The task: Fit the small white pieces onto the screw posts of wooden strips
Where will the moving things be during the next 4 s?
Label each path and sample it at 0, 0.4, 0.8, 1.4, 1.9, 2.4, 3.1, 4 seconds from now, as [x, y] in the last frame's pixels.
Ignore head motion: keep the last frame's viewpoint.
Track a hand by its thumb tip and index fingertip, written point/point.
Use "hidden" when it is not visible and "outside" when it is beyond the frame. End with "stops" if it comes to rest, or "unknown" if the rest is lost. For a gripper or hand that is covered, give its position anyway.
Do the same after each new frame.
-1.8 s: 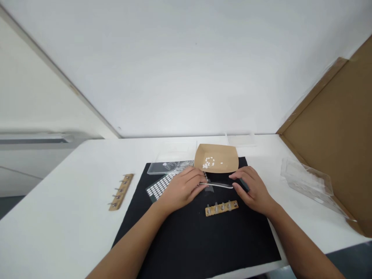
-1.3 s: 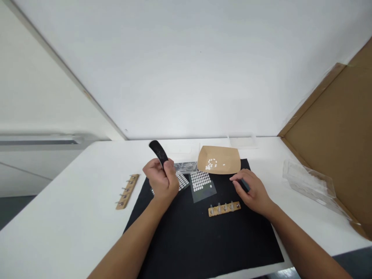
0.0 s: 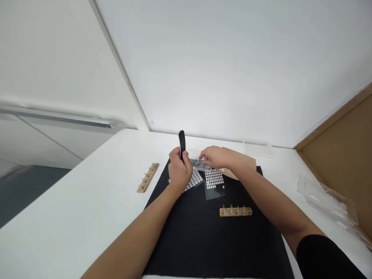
black nail file: [183, 149] [198, 150] [212, 155] [211, 155] [216, 157] [217, 159] [219, 164] [220, 164]
clear artificial nail tip: hidden [210, 152] [220, 160] [215, 166] [219, 167] [227, 161] [229, 157] [228, 156]
left hand: [186, 154]/[182, 149] [199, 158]/[195, 147] [219, 167]/[220, 161] [216, 166]/[217, 166] [217, 168]/[220, 166] [215, 168]/[218, 159] [219, 169]/[220, 163] [221, 169]/[222, 164]

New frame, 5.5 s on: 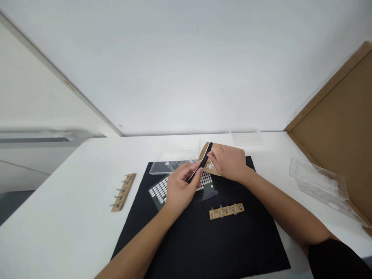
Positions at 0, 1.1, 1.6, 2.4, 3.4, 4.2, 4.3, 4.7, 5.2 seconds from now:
black nail file: [201, 163] [198, 163] [199, 163] [210, 192] hidden hidden hidden hidden hidden
clear artificial nail tip: [208, 155] [201, 161] [202, 160] [226, 173] [227, 200] stops
left hand: [202, 169]/[204, 163] [198, 170]/[200, 163] [198, 169]/[200, 163] [205, 195]/[208, 192] [226, 200]/[228, 199] [228, 205]/[222, 193] [228, 205]/[221, 193] [228, 204]/[221, 192] [228, 202]/[220, 193]
right hand: [209, 157]/[213, 159] [204, 158]/[210, 160] [205, 156]/[210, 159] [227, 173]/[233, 175] [229, 206]/[238, 216] [224, 208]/[229, 199] [225, 206]/[228, 200] stops

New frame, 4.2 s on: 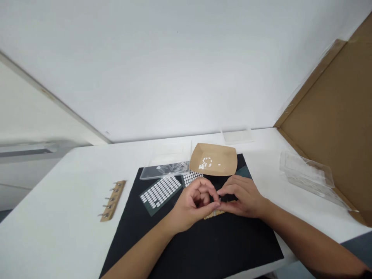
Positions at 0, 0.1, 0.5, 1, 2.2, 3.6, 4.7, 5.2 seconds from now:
left hand: [219, 203]/[213, 192] [219, 202]/[213, 191] [219, 201]/[212, 191] [219, 199]/[211, 191] [222, 212]/[223, 206] stops
right hand: [216, 206]/[220, 196] [216, 204]/[219, 197] [217, 204]/[219, 197] [217, 204]/[218, 195] [238, 215]/[236, 203] [236, 215]/[233, 204] [235, 208]/[232, 204] [237, 211]/[230, 202]

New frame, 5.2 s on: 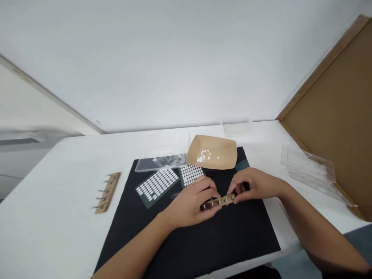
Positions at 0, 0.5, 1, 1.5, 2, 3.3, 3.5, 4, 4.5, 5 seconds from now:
right hand: [234, 206]/[228, 196] [235, 209]/[231, 200] [233, 207]/[233, 200] [232, 206]/[235, 201] [232, 206]/[235, 201] [233, 203]/[231, 196] [237, 212]/[229, 194] [229, 213]/[223, 191] [227, 211]/[230, 198] [226, 211]/[228, 197]

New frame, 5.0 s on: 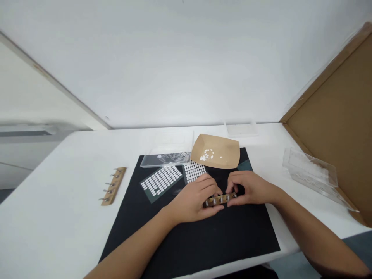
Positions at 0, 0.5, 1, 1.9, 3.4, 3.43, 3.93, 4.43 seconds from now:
left hand: [223, 207]/[223, 197] [224, 207]/[223, 198] [224, 207]/[223, 198] [223, 204]/[223, 199] [218, 204]/[216, 200] [219, 204]/[215, 200] [218, 205]/[216, 202] [217, 213]/[215, 194]
right hand: [228, 209]/[230, 196] [227, 205]/[231, 197] [228, 209]/[229, 198] [228, 203]/[229, 198] [227, 202]/[225, 193] [228, 202]/[225, 193] [228, 202]/[226, 193] [235, 214]/[229, 194]

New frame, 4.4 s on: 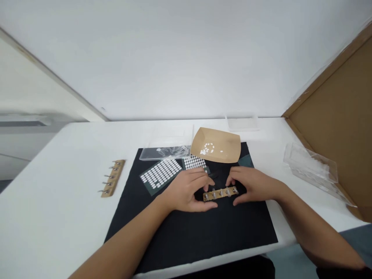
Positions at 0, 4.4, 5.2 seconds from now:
wooden strip with metal posts: [113, 178] [159, 177] [223, 195]
left hand: [217, 206]/[215, 188] [142, 196]/[137, 197] [211, 202]/[211, 196]

